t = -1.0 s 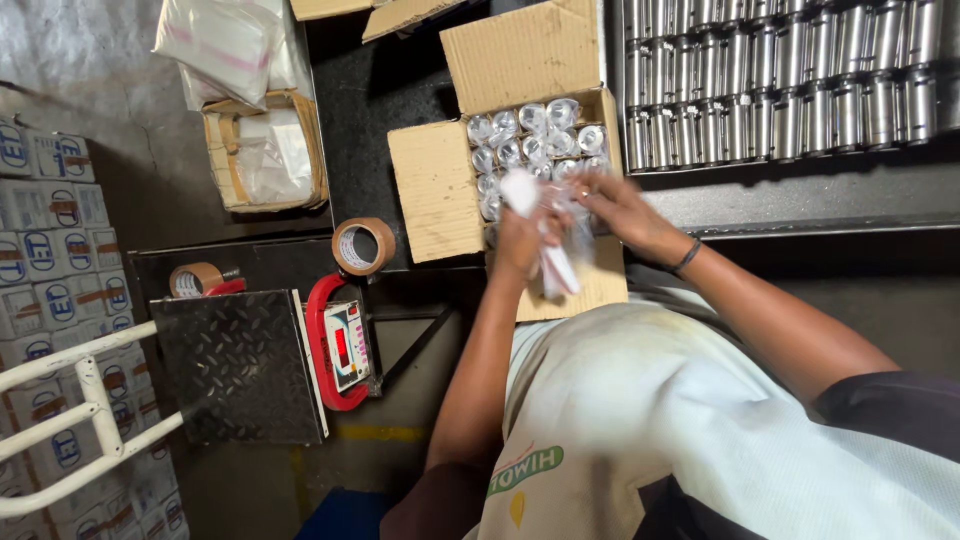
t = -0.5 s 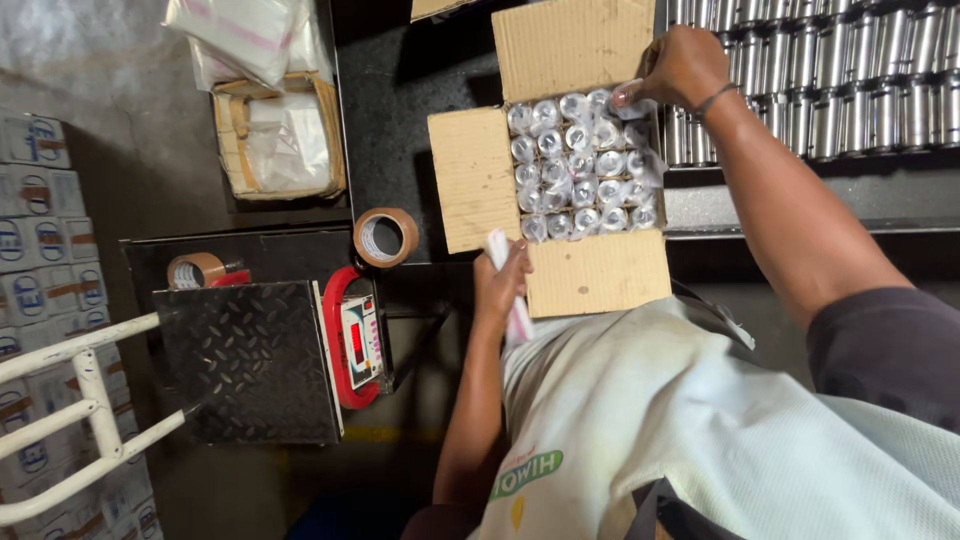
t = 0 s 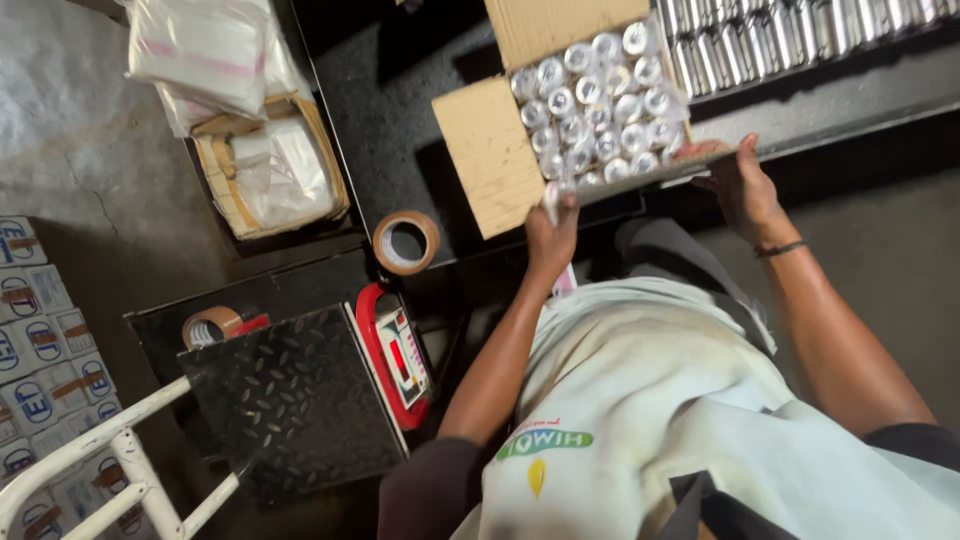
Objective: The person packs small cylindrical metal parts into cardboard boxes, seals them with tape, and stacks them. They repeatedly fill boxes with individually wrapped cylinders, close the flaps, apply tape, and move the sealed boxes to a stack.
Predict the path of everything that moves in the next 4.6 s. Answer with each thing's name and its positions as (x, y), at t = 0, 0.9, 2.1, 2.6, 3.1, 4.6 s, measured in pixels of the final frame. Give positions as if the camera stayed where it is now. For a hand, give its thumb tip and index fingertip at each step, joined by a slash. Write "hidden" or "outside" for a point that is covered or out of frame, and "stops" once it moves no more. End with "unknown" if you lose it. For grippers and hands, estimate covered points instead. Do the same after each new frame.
cardboard box of wrapped cylinders: (597, 112) (557, 203) (572, 198) stops
brown packing tape roll: (405, 243) (405, 243) (587, 160) (583, 179) (584, 175) (580, 169)
bundle of small plastic bags: (558, 240) (471, 251) (559, 251) (544, 253) (545, 246) (546, 245)
left hand: (572, 205)/(569, 207) (508, 219)/(495, 190) (600, 212)/(570, 191) (591, 217)/(571, 190) (589, 216)/(569, 184) (598, 220)/(570, 181)
right hand: (755, 109)/(696, 133) (579, 251)/(575, 214) (582, 158)/(552, 156) (619, 189)/(617, 173) (623, 199)/(626, 182) (606, 201)/(598, 184)

